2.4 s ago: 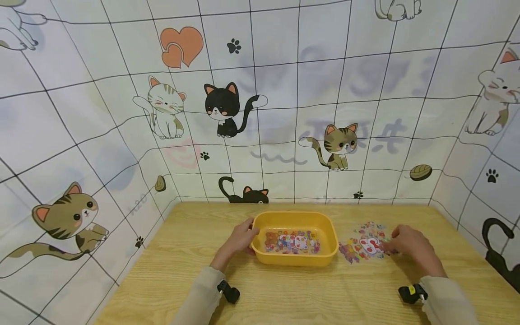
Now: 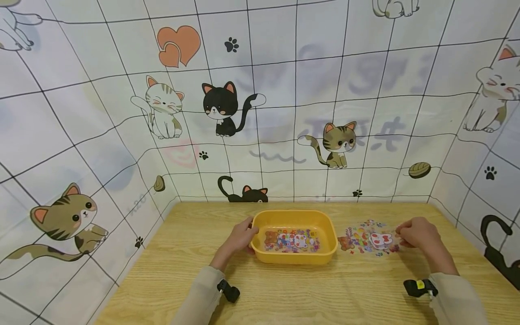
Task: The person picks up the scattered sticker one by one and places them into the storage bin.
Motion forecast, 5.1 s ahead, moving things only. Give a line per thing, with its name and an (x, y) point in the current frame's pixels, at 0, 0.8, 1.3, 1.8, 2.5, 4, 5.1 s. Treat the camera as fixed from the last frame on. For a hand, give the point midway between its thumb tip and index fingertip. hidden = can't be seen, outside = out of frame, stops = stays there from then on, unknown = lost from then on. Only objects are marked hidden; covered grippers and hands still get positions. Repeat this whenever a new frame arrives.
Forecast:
clear sticker sheet with white and red bow character: (374, 241) (374, 232) (375, 224) (375, 220) (375, 219) stops
right hand: (405, 233) (407, 222) (409, 214) (410, 213) (410, 212) (411, 209) (412, 208)

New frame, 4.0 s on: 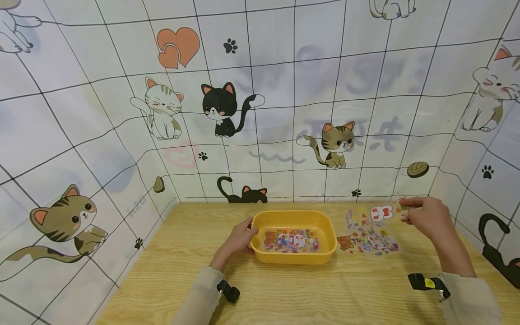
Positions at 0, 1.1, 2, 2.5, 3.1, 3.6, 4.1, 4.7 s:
clear sticker sheet with white and red bow character: (375, 215) (375, 215) (375, 216) (374, 216) (375, 213) (371, 210) (362, 202) (343, 197)
right hand: (410, 208) (411, 208) (410, 209) (410, 208) (411, 207) (407, 204) (397, 195) (374, 187)

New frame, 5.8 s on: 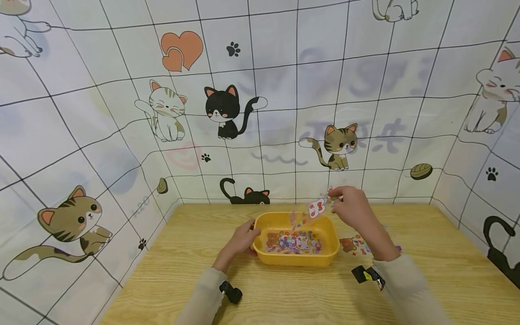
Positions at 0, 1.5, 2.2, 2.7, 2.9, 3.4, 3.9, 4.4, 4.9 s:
clear sticker sheet with white and red bow character: (311, 212) (291, 225) (290, 226) (287, 229) (286, 230) (285, 232) stops
right hand: (336, 198) (311, 209) (309, 209) (304, 211) (303, 212) (305, 216) stops

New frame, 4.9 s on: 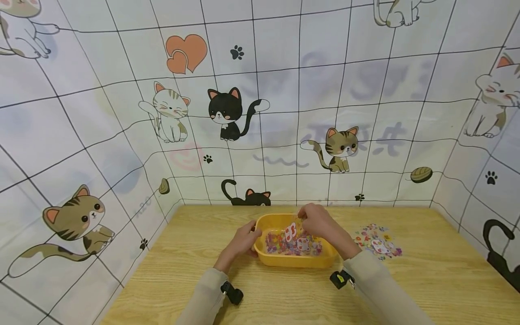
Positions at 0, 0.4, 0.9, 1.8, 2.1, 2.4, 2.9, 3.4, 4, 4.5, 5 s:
right hand: (305, 219) (306, 223) (313, 230) (316, 237) (316, 238) (315, 240) (315, 239) (316, 239) (325, 221) (366, 217) (389, 229)

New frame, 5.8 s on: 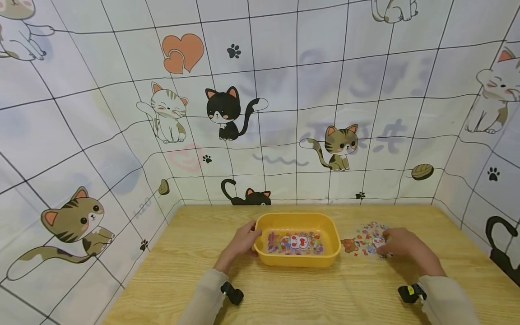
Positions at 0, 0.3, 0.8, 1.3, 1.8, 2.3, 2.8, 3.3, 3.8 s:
right hand: (384, 243) (385, 246) (385, 247) (385, 246) (385, 243) (388, 250) (390, 252) (389, 246) (392, 244)

